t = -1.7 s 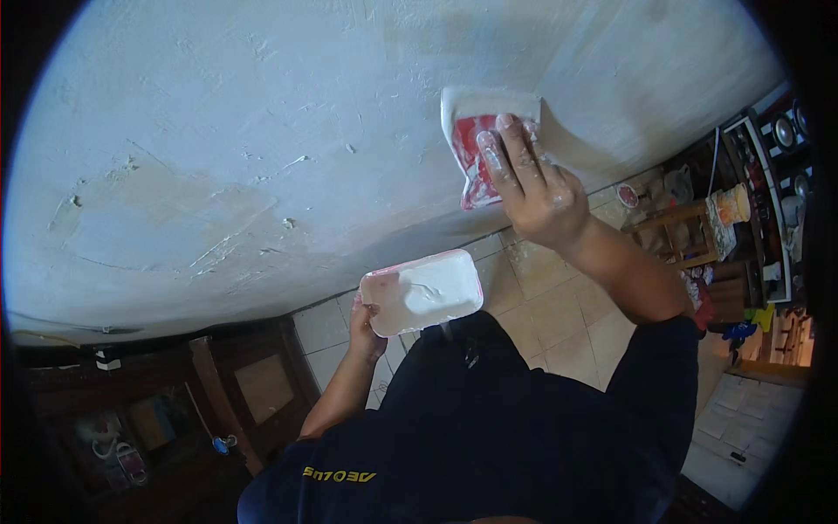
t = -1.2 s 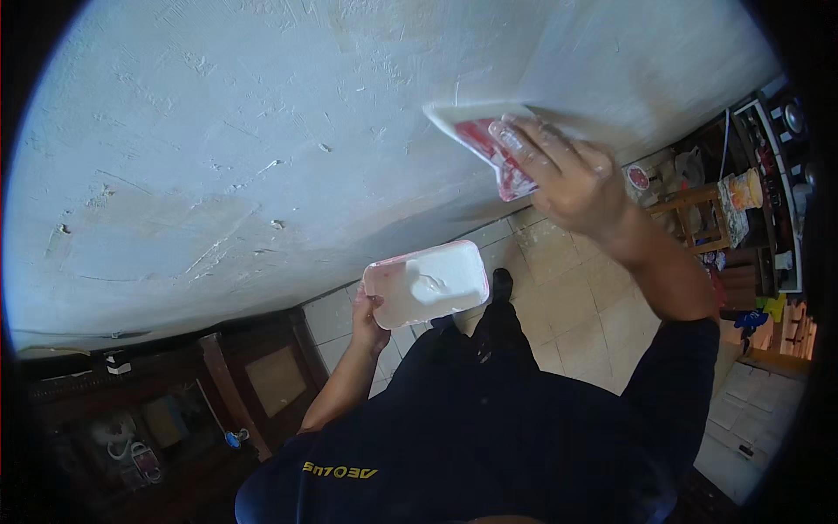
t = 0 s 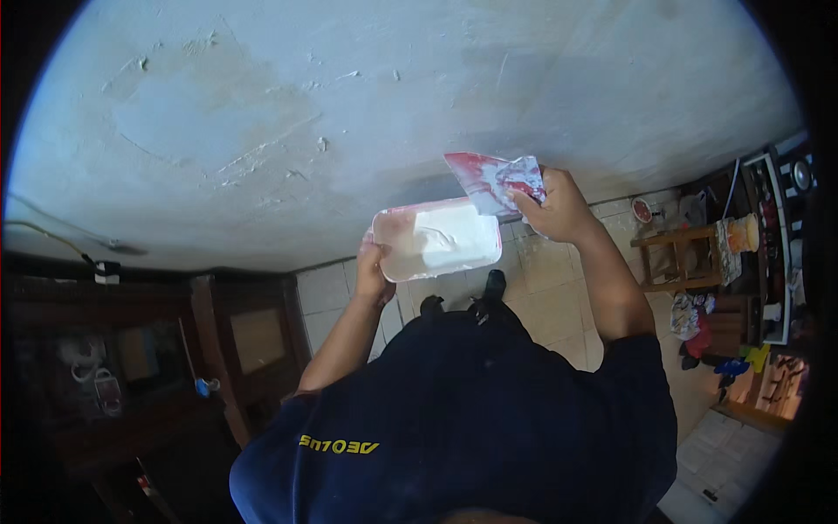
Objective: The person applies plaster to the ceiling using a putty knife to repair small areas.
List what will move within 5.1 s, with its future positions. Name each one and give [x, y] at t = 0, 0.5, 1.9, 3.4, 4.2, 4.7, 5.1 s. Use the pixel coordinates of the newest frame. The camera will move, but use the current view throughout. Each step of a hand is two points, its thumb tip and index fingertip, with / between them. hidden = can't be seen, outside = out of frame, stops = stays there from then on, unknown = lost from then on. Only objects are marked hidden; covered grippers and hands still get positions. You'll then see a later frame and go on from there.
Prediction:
pink plastic plaster tub: [436, 240] [427, 243] [438, 236] [414, 224] stops
red putty knife: [495, 181] [443, 261] [475, 260] [480, 210] [490, 199] [503, 221] [462, 229]
left hand: [386, 244]/[395, 219] [389, 252]/[399, 224] [422, 241]/[394, 222] [383, 237]/[378, 219] [380, 241]/[375, 223] [362, 237]/[377, 220] [370, 231]/[386, 216]
right hand: [508, 195]/[508, 186] [466, 253]/[458, 249] [477, 249]/[477, 252] [492, 218]/[484, 215] [501, 216]/[493, 210] [515, 232]/[511, 222] [469, 240]/[467, 236]

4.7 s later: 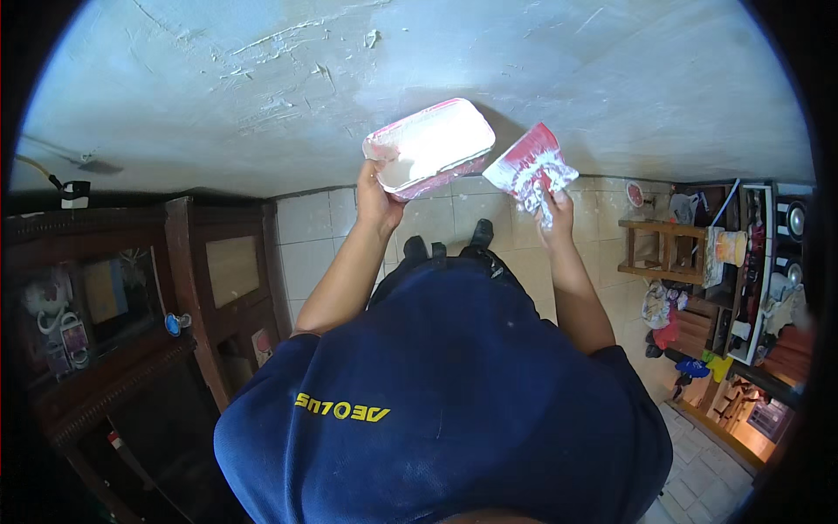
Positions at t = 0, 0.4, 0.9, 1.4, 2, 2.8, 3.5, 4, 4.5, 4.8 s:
pink plastic plaster tub: [429, 148] [439, 148] [448, 159] [445, 174] [458, 184] [437, 165] [427, 156] [429, 166] [445, 180] [449, 183]
red putty knife: [530, 168] [489, 166] [530, 144] [535, 179] [493, 219] [487, 206] [492, 206] [491, 141] [462, 158] [467, 159]
left hand: [380, 157]/[396, 142] [392, 151]/[409, 139] [405, 171]/[409, 143] [403, 182]/[398, 151] [428, 191]/[409, 159] [400, 170]/[397, 149] [388, 168]/[381, 145] [392, 173]/[383, 144] [403, 181]/[411, 153] [402, 184]/[412, 162]
right hand: [541, 181]/[538, 170] [496, 179]/[492, 174] [535, 172]/[533, 158] [554, 193]/[548, 185] [500, 206]/[500, 212] [514, 225]/[504, 218] [509, 199]/[503, 203] [511, 151]/[505, 161] [475, 176]/[476, 168] [481, 171]/[482, 163]

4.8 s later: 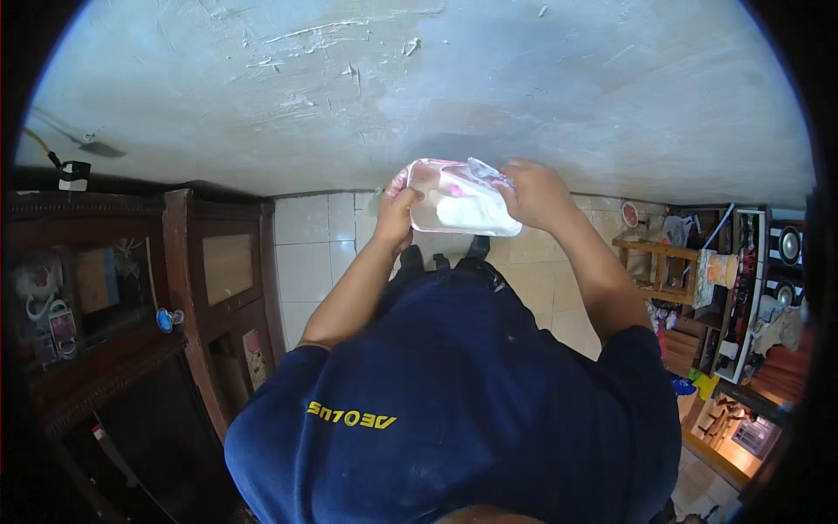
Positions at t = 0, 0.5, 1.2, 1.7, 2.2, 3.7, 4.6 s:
pink plastic plaster tub: [461, 198] [466, 197] [465, 196] [471, 180] [508, 157] [497, 176] [448, 178]
red putty knife: [483, 176] [471, 203] [485, 194] [539, 168] [647, 126] [696, 11] [563, 112]
left hand: [416, 195]/[425, 174] [421, 193]/[431, 172] [419, 192]/[430, 172] [422, 178]/[435, 157] [449, 155]/[466, 136] [444, 181]/[453, 154] [394, 196]/[399, 163]
right hand: [496, 188]/[496, 181] [494, 207]/[492, 195] [507, 205]/[511, 199] [550, 188]/[546, 182] [650, 158]/[644, 149] [731, 54]/[720, 28] [570, 128]/[567, 121]

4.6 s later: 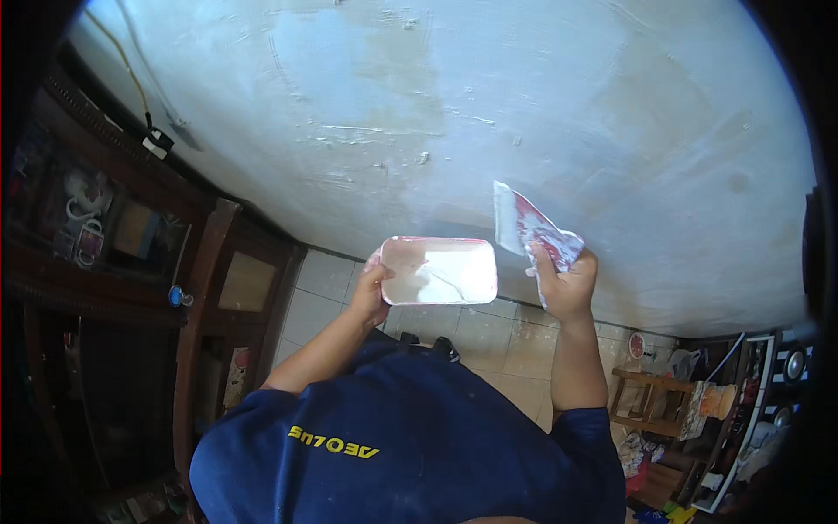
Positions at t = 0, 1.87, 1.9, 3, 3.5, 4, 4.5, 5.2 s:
pink plastic plaster tub: [439, 271] [319, 217] [320, 218] [321, 234] [318, 231] [319, 232] [321, 233] [327, 242]
red putty knife: [532, 231] [340, 130] [346, 115] [353, 41] [365, 139] [364, 46] [373, 149] [365, 89]
left hand: [391, 273]/[405, 248] [278, 201]/[302, 192] [278, 202]/[303, 193] [283, 219]/[304, 208] [282, 218]/[302, 206] [281, 219]/[301, 207] [282, 221]/[304, 207] [287, 228]/[309, 214]
right hand: [534, 245]/[534, 239] [354, 163]/[333, 141] [363, 148]/[338, 122] [387, 74]/[349, 41] [379, 169]/[364, 143] [390, 85]/[353, 50] [390, 178]/[370, 148] [381, 125]/[360, 99]

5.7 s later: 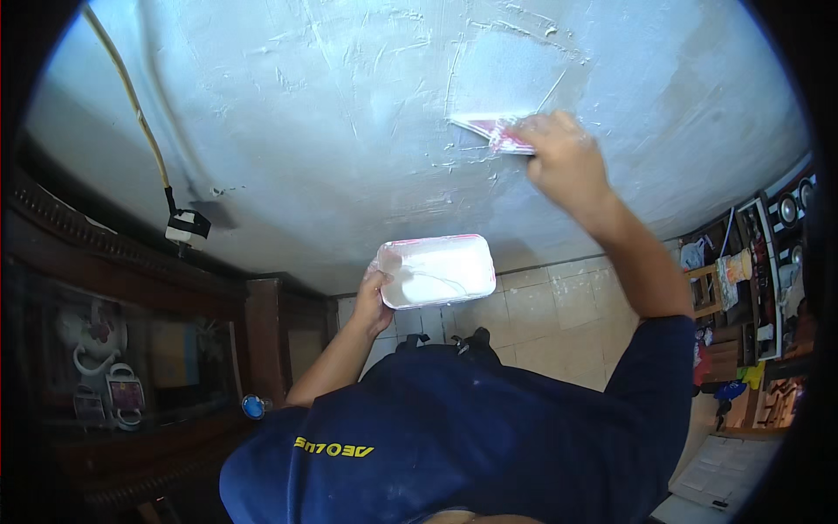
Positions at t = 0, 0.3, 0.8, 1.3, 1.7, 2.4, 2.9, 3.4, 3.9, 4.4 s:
pink plastic plaster tub: [436, 271] [427, 273] [429, 275] [466, 269] [503, 261] [502, 249] [510, 253] [516, 262] stops
red putty knife: [499, 131] [528, 60] [491, 167] [501, 266] [526, 293] [552, 255] [589, 231] [533, 238] [530, 251] [529, 254]
left hand: [388, 277]/[399, 257] [380, 280]/[390, 259] [384, 280]/[392, 260] [430, 278]/[432, 257] [463, 264]/[464, 253] [475, 262]/[470, 241] [478, 268]/[471, 242] [489, 270]/[484, 242] stops
right hand: [543, 151]/[516, 131] [572, 89]/[544, 63] [508, 187]/[499, 171] [514, 271]/[513, 265] [548, 296]/[536, 291] [561, 256]/[557, 252] [591, 242]/[588, 231] [548, 251]/[547, 241] [548, 257]/[545, 248] [549, 260]/[543, 252]

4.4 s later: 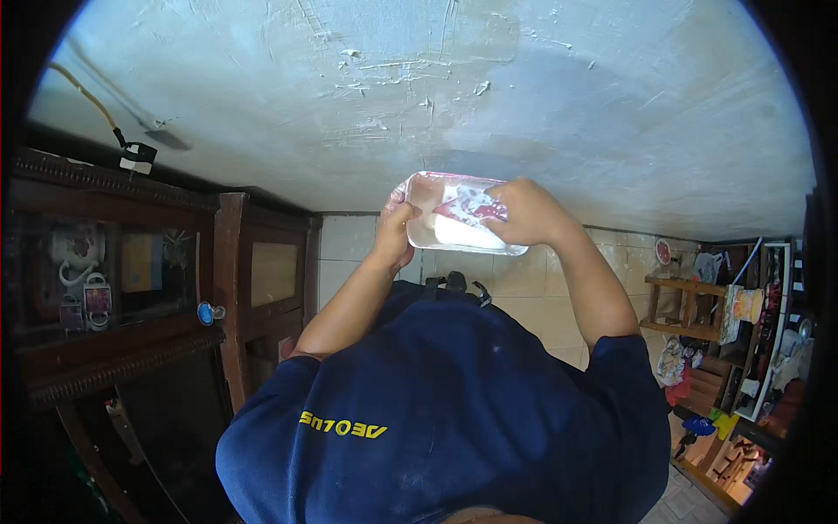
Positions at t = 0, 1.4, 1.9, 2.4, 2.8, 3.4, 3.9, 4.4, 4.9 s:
pink plastic plaster tub: [461, 214] [449, 205] [409, 185] [383, 176] [364, 192] [379, 198] [379, 199] [373, 203] [381, 210]
red putty knife: [471, 204] [498, 174] [468, 135] outside [415, 52] [414, 17] outside [432, 123] [377, 217]
left hand: [417, 211]/[429, 183] [403, 207]/[419, 181] [356, 183]/[381, 162] [325, 179]/[350, 157] [314, 197]/[334, 175] [326, 200]/[348, 177] [326, 205]/[346, 181] [323, 212]/[341, 187] [333, 205]/[348, 181]
right hand: [494, 218]/[492, 206] [509, 179]/[508, 173] [487, 147]/[480, 136] [430, 19]/outside [437, 93]/[411, 60] [423, 59]/[406, 26] [429, 27]/outside [425, 142]/[429, 127] [389, 225]/[398, 217]

